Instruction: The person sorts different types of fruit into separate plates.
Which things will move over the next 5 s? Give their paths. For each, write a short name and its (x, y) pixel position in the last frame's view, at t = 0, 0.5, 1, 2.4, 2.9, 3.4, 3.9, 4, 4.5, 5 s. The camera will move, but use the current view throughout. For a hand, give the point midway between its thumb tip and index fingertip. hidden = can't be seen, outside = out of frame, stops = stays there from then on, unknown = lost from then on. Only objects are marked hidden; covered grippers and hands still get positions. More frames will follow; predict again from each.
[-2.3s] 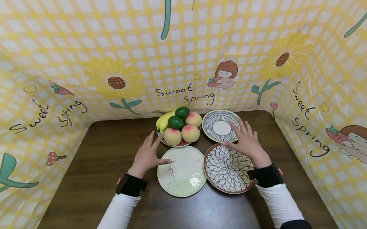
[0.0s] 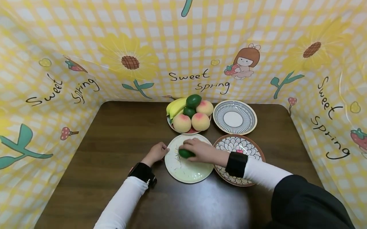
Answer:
green lime: (186, 153) (185, 166) (188, 169) stops
green lime: (194, 101) (194, 101) (194, 101) (198, 143) (201, 159) (183, 143) stops
right hand: (177, 152) (178, 168) unknown

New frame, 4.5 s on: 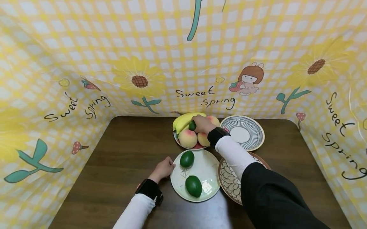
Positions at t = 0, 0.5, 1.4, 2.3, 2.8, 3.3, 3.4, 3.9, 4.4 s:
green lime: (193, 125) (191, 121) (202, 168) (204, 161) stops
peach: (188, 139) (188, 139) (188, 139) (188, 139) (188, 139) (188, 139) (190, 137) (191, 137) (197, 131)
left hand: (168, 165) (168, 165) (168, 164) (169, 164) (168, 163) (182, 130) (186, 132) (189, 136) (198, 131)
right hand: (188, 126) (184, 122) (195, 168) unknown

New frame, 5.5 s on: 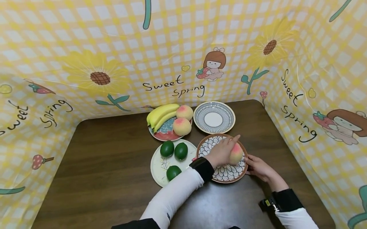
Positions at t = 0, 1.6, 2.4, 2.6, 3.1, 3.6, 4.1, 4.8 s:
peach: (182, 127) (212, 145) stops
peach: (184, 113) (184, 113) (184, 113) (184, 113) (185, 114) (185, 113) (212, 149) (220, 166)
left hand: (231, 146) (211, 142) (197, 116) unknown

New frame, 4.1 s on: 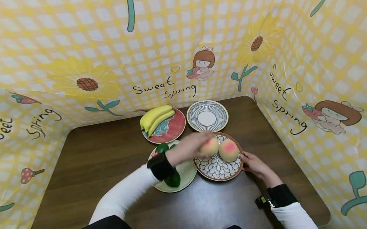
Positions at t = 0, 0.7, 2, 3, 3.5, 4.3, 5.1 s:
peach: (206, 148) (216, 165) stops
yellow banana: (155, 113) (155, 113) (155, 113) (176, 104) (212, 115) (215, 118) (214, 120)
left hand: (205, 144) (214, 165) (166, 120) (168, 110) (202, 120) (204, 120) (157, 124)
right hand: (233, 154) (232, 155) (221, 123) (218, 121) stops

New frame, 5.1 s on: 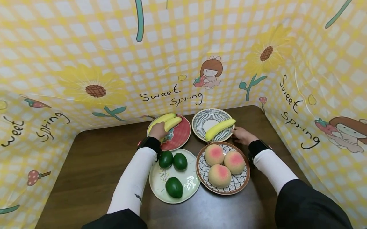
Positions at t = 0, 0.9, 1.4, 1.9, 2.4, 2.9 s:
yellow banana: (169, 125) (206, 113) (215, 121) (215, 122) stops
yellow banana: (160, 120) (160, 120) (160, 120) (160, 120) (164, 121) (167, 122)
left hand: (162, 130) (195, 118) (206, 124) (204, 123) (173, 112) (157, 126)

